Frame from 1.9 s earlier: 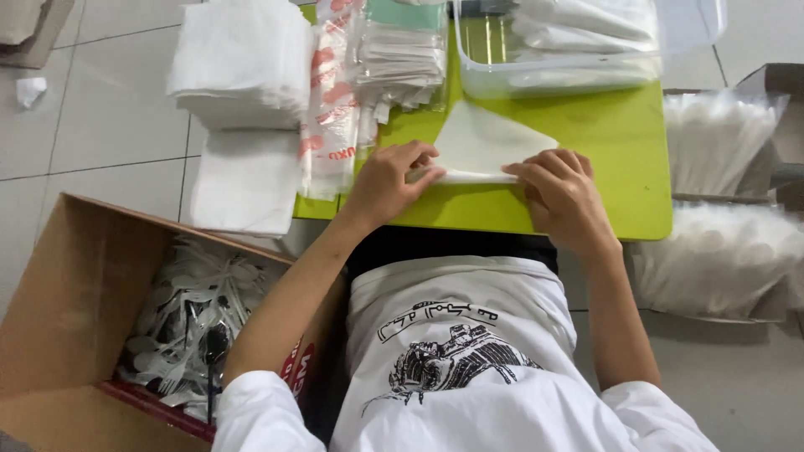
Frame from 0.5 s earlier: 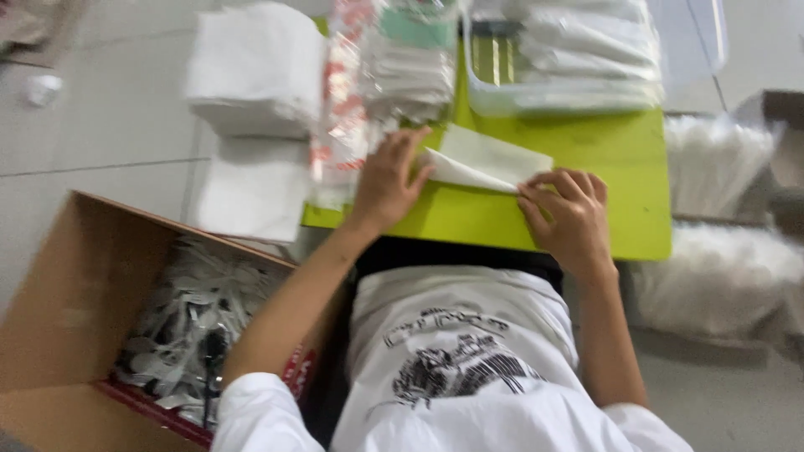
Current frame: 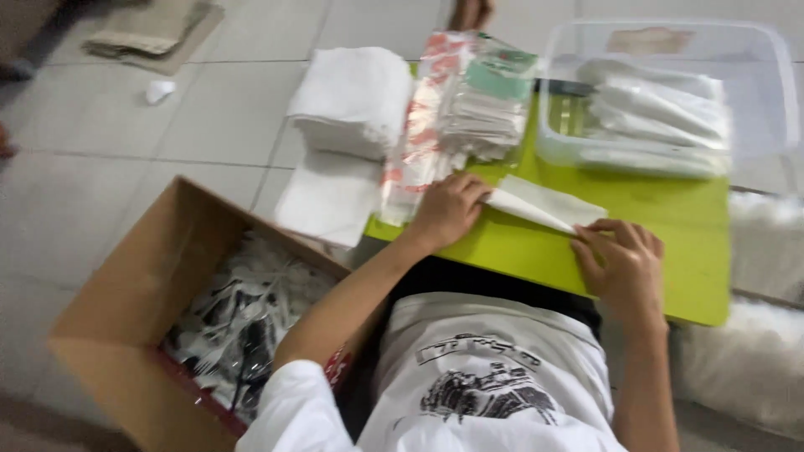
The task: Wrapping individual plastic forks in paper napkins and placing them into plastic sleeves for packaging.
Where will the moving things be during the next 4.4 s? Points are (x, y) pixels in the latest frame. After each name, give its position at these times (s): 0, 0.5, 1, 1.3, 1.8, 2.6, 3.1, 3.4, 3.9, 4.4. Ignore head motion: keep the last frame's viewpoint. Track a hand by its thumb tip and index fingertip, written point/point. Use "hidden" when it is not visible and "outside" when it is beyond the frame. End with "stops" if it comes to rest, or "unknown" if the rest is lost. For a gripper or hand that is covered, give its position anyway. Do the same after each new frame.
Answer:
white napkin-wrapped cutlery: (540, 207) (546, 214) (533, 212) (529, 213) (535, 219) (543, 217) (539, 221) (539, 216) (542, 221) (544, 223)
left hand: (478, 205)/(488, 191) (496, 201)/(493, 178) (483, 213)/(481, 192) (473, 213)/(484, 196) (493, 200)/(493, 177) (495, 204)/(495, 187) (493, 203)/(481, 209) (494, 202)/(486, 201) (493, 196)/(498, 192) (495, 199)/(501, 189)
right hand: (574, 245)/(578, 233) (587, 238)/(585, 227) (579, 233)/(578, 225) (573, 235)/(577, 225) (593, 235)/(587, 229) (586, 246)/(590, 234) (583, 244)/(591, 232) (584, 245)/(589, 234) (586, 251)/(590, 240) (588, 254)/(590, 237)

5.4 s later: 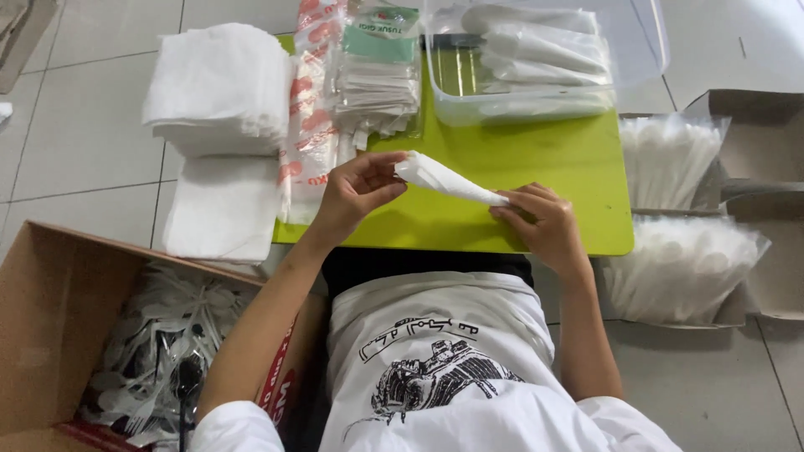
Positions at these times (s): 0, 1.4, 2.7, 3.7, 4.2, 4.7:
white napkin-wrapped cutlery: (446, 181) (627, 141) (470, 82) (616, 239) (600, 208) (591, 186)
clear plastic sleeve: hidden hidden (325, 101) (426, 272) (472, 274) (484, 267)
left hand: (401, 189)/(402, 157) (326, 220)/(313, 196) (343, 91)/(338, 81) (474, 276)/(470, 270) (527, 253)/(515, 244) (520, 245)/(514, 235)
right hand: (495, 213)/(493, 198) (594, 177)/(587, 167) (434, 146)/(433, 132) (530, 246)/(540, 235) (534, 242)/(548, 240) (542, 216)/(553, 219)

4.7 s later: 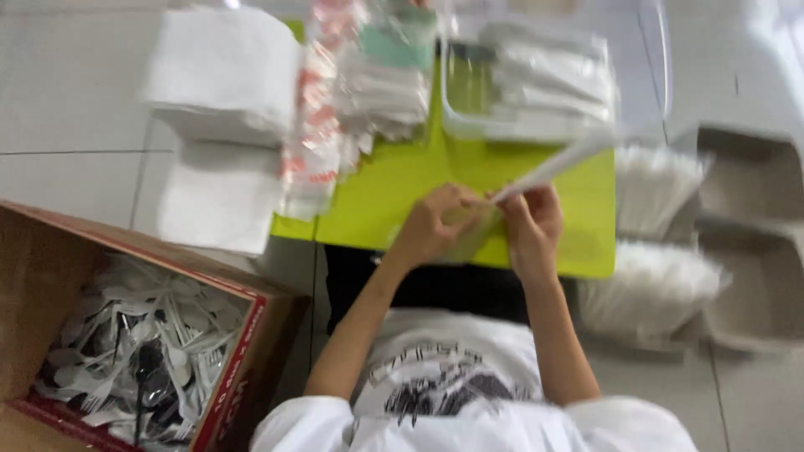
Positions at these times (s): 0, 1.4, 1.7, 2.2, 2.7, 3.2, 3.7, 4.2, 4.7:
white napkin-wrapped cutlery: (559, 163) (542, 182) (535, 165) (548, 197) (552, 201) (514, 266) (511, 264) (476, 217) (457, 229)
clear plastic sleeve: (450, 236) (466, 244) (463, 244) (459, 246) (502, 282) (522, 284) (513, 264) (485, 215) (463, 222)
left hand: (485, 217)/(481, 207) (472, 225)/(475, 211) (466, 219)/(463, 206) (473, 228)/(472, 219) (494, 251)/(496, 235) (494, 240)/(505, 228) (491, 229)/(493, 213) (416, 194)/(425, 189) (460, 229)/(458, 208)
right hand: (510, 190)/(520, 194) (488, 222)/(493, 195) (490, 214)/(502, 185) (595, 175)/(627, 160) (590, 169)/(611, 157) (552, 202)/(527, 195) (524, 233)/(517, 208) (497, 274)/(509, 247) (509, 274)/(516, 229)

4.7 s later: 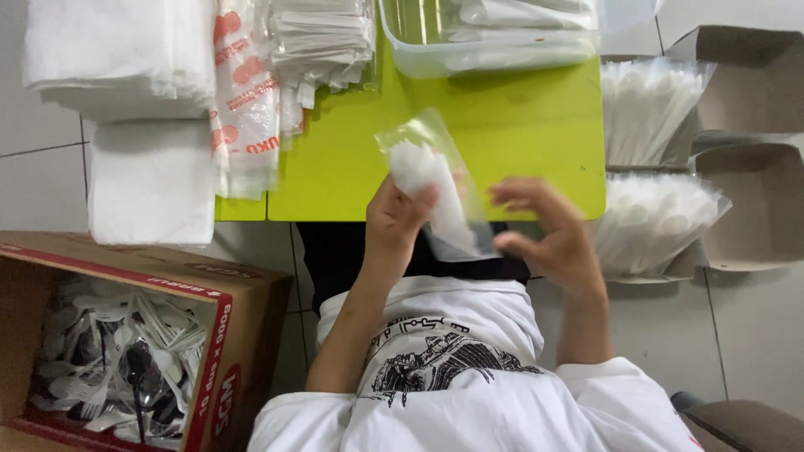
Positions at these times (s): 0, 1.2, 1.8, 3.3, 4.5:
white napkin-wrapped cutlery: (431, 195) (455, 257) (443, 294) (393, 193) (383, 203)
clear plastic sleeve: (437, 186) (459, 257) (440, 301) (393, 196) (394, 207)
left hand: (433, 195)/(430, 169) (440, 280)/(452, 235) (416, 289)/(445, 276) (398, 209)/(382, 174) (385, 205)/(371, 152)
right hand: (490, 242)/(496, 190) (462, 235)/(459, 235) (455, 270)/(451, 268) (415, 181)/(411, 159) (392, 159)/(389, 148)

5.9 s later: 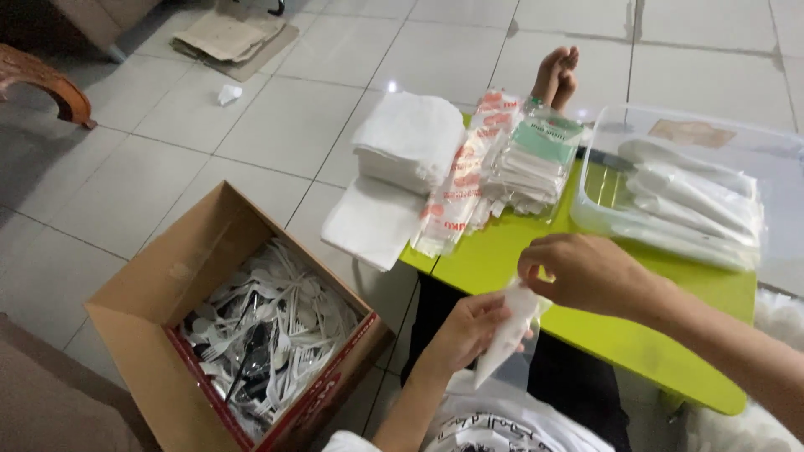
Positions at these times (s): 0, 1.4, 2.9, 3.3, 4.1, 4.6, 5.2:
white napkin-wrapped cutlery: (509, 329) (597, 175) hidden hidden hidden hidden hidden
clear plastic sleeve: (511, 331) (600, 175) hidden hidden hidden hidden hidden
left hand: (506, 313)/(522, 303) (567, 164)/(586, 132) (500, 293)/(530, 281) (503, 324)/(526, 316) (215, 273)/(215, 280) (195, 310)/(180, 328) (256, 323)/(246, 309)
right hand: (530, 281)/(523, 275) (611, 213)/(639, 214) (744, 166)/(716, 124) (479, 186)/(468, 165) (204, 212)/(201, 216) (273, 265)/(272, 260) (270, 293)/(269, 296)

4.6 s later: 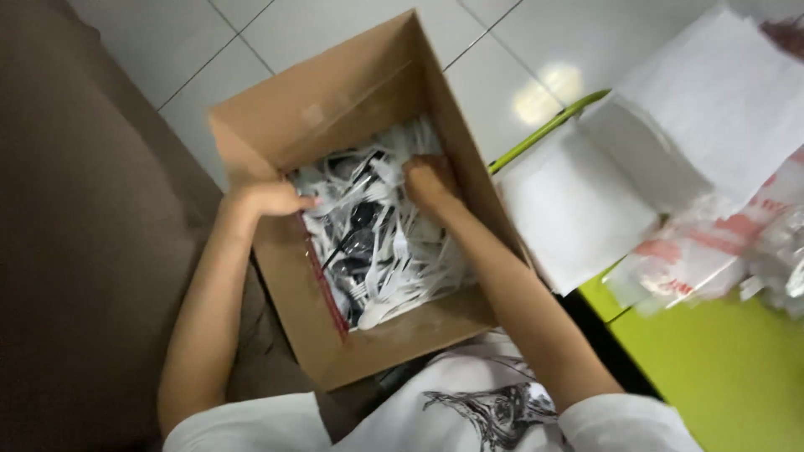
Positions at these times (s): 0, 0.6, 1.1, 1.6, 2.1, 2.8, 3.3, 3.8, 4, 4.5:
white plastic fork: hidden (400, 185) (384, 177) (369, 175) (374, 177) (383, 156) (371, 167) (374, 149) (380, 140) (764, 290)
white plastic spoon: hidden hidden hidden hidden hidden (370, 184) (369, 169) (371, 146) (378, 136) (765, 283)
left hand: (313, 202)/(282, 205) (369, 242)/(357, 214) (368, 223)/(373, 196) (363, 219)/(368, 202) (367, 227)/(379, 223) (346, 176)/(365, 152) (347, 172)/(366, 149) (361, 138)/(378, 123) (364, 121)/(387, 116) (566, 306)/(594, 239)
right hand: (409, 181)/(409, 173) (394, 213)/(390, 214) (392, 203)/(390, 195) (398, 196)/(394, 186) (407, 197)/(402, 188) (405, 190)/(405, 182) (402, 191)/(401, 184) (388, 193)/(392, 189) (401, 196)/(393, 173) (737, 351)/(762, 309)

